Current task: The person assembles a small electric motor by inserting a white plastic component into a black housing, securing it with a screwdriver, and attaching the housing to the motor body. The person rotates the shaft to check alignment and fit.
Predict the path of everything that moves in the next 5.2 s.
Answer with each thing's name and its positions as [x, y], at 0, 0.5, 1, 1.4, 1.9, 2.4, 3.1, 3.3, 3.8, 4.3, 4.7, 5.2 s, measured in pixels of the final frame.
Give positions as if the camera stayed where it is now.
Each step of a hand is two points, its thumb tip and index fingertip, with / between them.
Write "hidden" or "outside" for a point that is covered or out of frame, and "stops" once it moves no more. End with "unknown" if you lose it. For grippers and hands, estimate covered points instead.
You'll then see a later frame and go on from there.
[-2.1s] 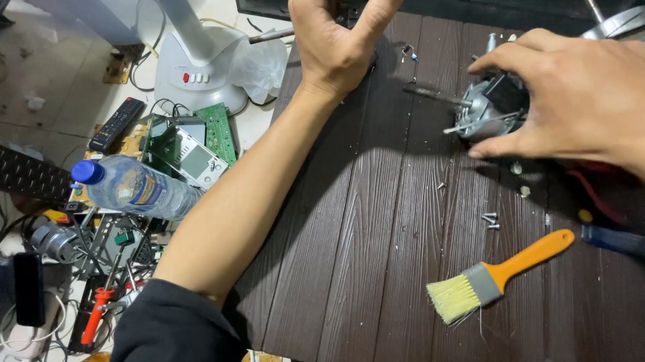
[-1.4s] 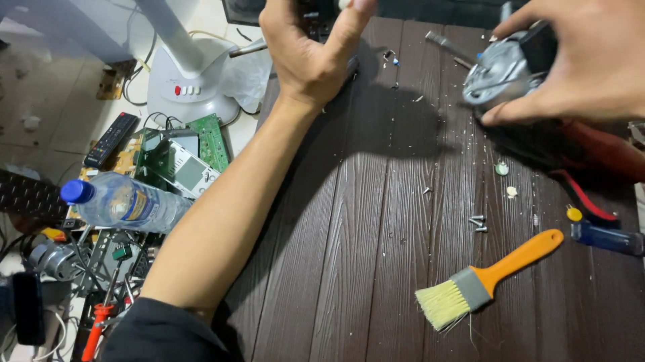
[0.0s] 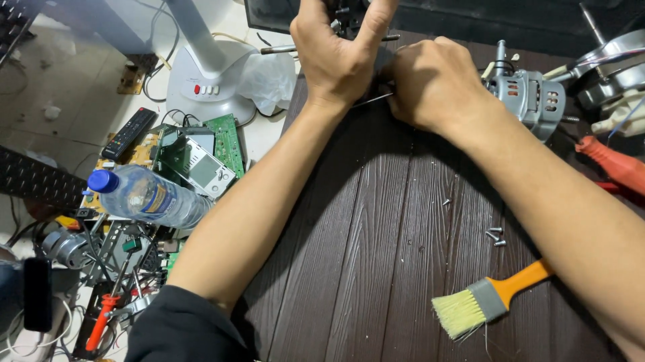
black plastic gearbox housing: [347, 18] [348, 20] [421, 40] [495, 131] [495, 133] [498, 109] [496, 104] [495, 103] [503, 108] [503, 121] [508, 122] [511, 121]
white plastic gear shaft: hidden hidden [445, 53] [508, 162] [509, 159] [500, 129] [498, 125] [498, 126] [513, 137] [504, 151] [508, 150] [516, 148]
small screwdriver with dark red handle: [381, 97] [428, 145] [484, 203] [604, 191] [547, 188] [604, 197] [508, 209] [506, 207] [588, 197] [557, 188] stops
black plastic gearbox cover: hidden hidden [448, 31] [528, 136] [531, 136] [585, 124] [487, 183] [486, 180] [502, 187] stops
left hand: outside/[354, 8] outside/[355, 8] [462, 48]/[427, 22] [520, 183]/[528, 99] [512, 177]/[524, 103] [507, 164]/[513, 78] [511, 158]/[516, 70] [509, 157]/[516, 60] [506, 167]/[534, 73] [499, 185]/[535, 93] [505, 182]/[537, 95] [521, 153]/[550, 87]
right hand: [391, 86]/[392, 89] [414, 91]/[414, 96] [472, 191]/[467, 190] [549, 152]/[562, 115] [491, 154]/[545, 112] [569, 155]/[588, 135] [488, 198]/[506, 182] [492, 194]/[501, 174] [545, 148]/[558, 124] [513, 157]/[520, 147] [514, 156]/[524, 148] [524, 152]/[533, 148]

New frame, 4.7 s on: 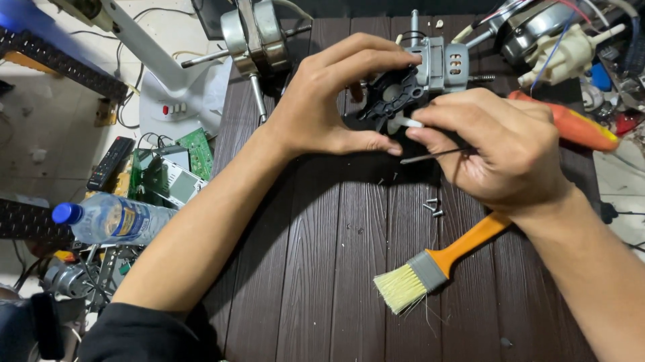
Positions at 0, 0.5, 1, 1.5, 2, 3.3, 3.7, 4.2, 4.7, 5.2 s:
white plastic gear shaft: [405, 122] [414, 118] [421, 117] [422, 119] [420, 117] [417, 115] [418, 117] [415, 117] [413, 116] [413, 121]
left hand: [403, 154]/[414, 63] [414, 123]/[413, 54] [412, 116]/[417, 56] [415, 119]/[417, 55] [411, 114]/[417, 56] [414, 118]/[414, 53] [416, 122]/[416, 54] [409, 148]/[417, 59] stops
right hand: [410, 127]/[420, 117] [420, 121]/[433, 115] [429, 113]/[439, 111] [424, 124]/[444, 108] [416, 129]/[442, 113] [426, 114]/[442, 113] [424, 118]/[440, 105] [419, 120]/[441, 125] [425, 114]/[442, 123] [427, 115]/[444, 136]

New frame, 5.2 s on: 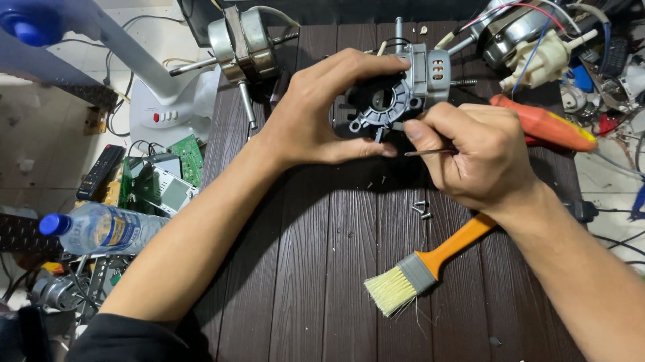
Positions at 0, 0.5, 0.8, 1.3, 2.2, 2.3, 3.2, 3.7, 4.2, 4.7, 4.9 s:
black plastic gearbox housing: [383, 101] [376, 96] [377, 96] [382, 104] [381, 93] [382, 98] [382, 93] [383, 89] [384, 88] [381, 88] [386, 90]
white plastic gear shaft: [398, 127] [397, 122] [396, 121] [395, 129] [401, 119] [396, 124] [401, 119] [401, 115] [403, 115] [402, 114] [399, 108]
left hand: [397, 153]/[400, 68] [394, 141]/[396, 63] [395, 144]/[396, 63] [397, 154]/[401, 70] [390, 164]/[394, 59] [391, 167]/[396, 62] [394, 160]/[399, 57] [399, 150]/[400, 50] [399, 149]/[402, 51] [398, 145]/[399, 53] [402, 145]/[400, 45]
right hand: [412, 121]/[429, 141] [417, 114]/[429, 126] [411, 118]/[424, 121] [401, 128]/[425, 144] [410, 118]/[420, 115] [409, 120]/[422, 128] [411, 118]/[421, 119] [413, 116]/[422, 117] [413, 117]/[423, 112] [403, 123]/[421, 103] [414, 113]/[423, 121]

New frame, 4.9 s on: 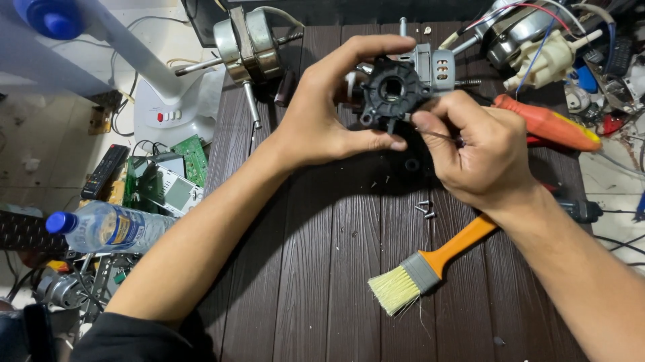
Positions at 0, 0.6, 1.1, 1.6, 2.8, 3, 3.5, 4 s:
black plastic gearbox housing: [391, 90] [394, 80] [384, 87] [376, 101] [376, 112] [377, 109] [379, 107] [379, 114]
white plastic gear shaft: [404, 108] [397, 91] [408, 105] [390, 115] [398, 120] [399, 118] [396, 119] [405, 127]
small screwdriver with dark red handle: [450, 139] [455, 133] [445, 143] [433, 150] [440, 138] [439, 151] [443, 143] [446, 139]
left hand: [407, 144]/[405, 45] [396, 106]/[406, 48] [388, 105]/[406, 46] [372, 78]/[390, 74] [392, 82]/[393, 78] [388, 80]/[392, 75] [391, 85]/[394, 75] [398, 89]/[392, 87]
right hand: [419, 113]/[427, 121] [422, 105]/[431, 116] [413, 114]/[422, 108] [403, 121]/[418, 136] [415, 110]/[425, 125] [409, 117]/[415, 115] [417, 112]/[423, 129] [419, 108]/[424, 125]

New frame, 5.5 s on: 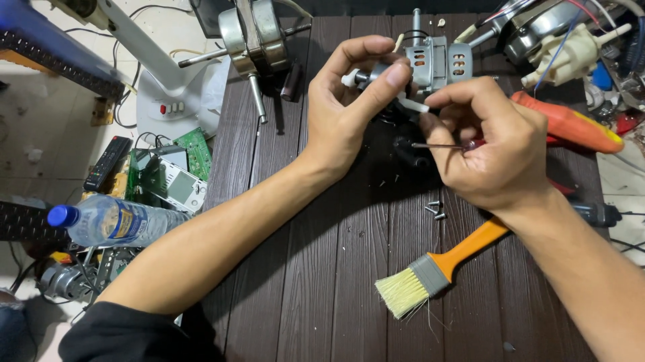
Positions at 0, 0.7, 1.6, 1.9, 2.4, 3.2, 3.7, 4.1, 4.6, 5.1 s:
black plastic gearbox housing: [386, 85] [397, 84] [406, 72] stops
white plastic gear shaft: [412, 105] [418, 104] [423, 95] stops
left hand: [401, 74]/[391, 49] [416, 93]/[401, 34] [408, 87]/[402, 27] [410, 83]/[402, 29] [411, 85]/[402, 32] [411, 86]/[406, 47] [409, 83]/[407, 43] [409, 83]/[407, 41] [407, 82]/[409, 41] [412, 89]/[409, 38]
right hand: [429, 110]/[436, 105] [436, 106]/[438, 126] [446, 104]/[448, 116] [428, 106]/[445, 107] [441, 102]/[445, 121] [434, 107]/[443, 114] [427, 107]/[446, 112] [425, 108]/[443, 111] [430, 106]/[443, 124] [440, 103]/[447, 131]

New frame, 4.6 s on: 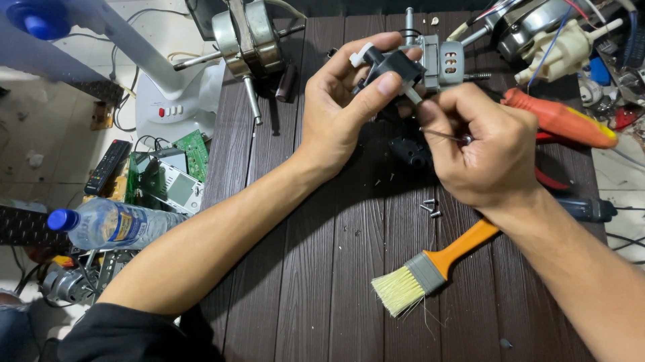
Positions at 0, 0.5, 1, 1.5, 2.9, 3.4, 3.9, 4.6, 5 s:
black plastic gearbox housing: [395, 70] [396, 75] [395, 72] [396, 73] [394, 74] [395, 75] [396, 83] [386, 129] [372, 148]
white plastic gear shaft: [412, 95] [416, 98] [411, 94] [412, 96] [411, 93] [411, 95] [410, 100] [408, 123] [391, 135]
small screwdriver with dark red handle: [459, 139] [460, 138] [457, 140] [453, 144] [457, 140] [458, 141] [460, 145] [461, 149] [448, 157]
left hand: [397, 81]/[399, 40] [403, 88]/[399, 38] [397, 77]/[392, 36] [396, 79]/[390, 43] [395, 80]/[393, 49] [395, 83]/[395, 57] [392, 86]/[399, 46] [387, 173]/[423, 97] [384, 191]/[403, 115]
right hand: [422, 104]/[436, 122] [432, 101]/[440, 129] [425, 102]/[438, 110] [419, 105]/[438, 105] [423, 101]/[439, 111] [427, 101]/[438, 114] [428, 105]/[439, 132] [431, 109]/[437, 131] [407, 129]/[414, 135]

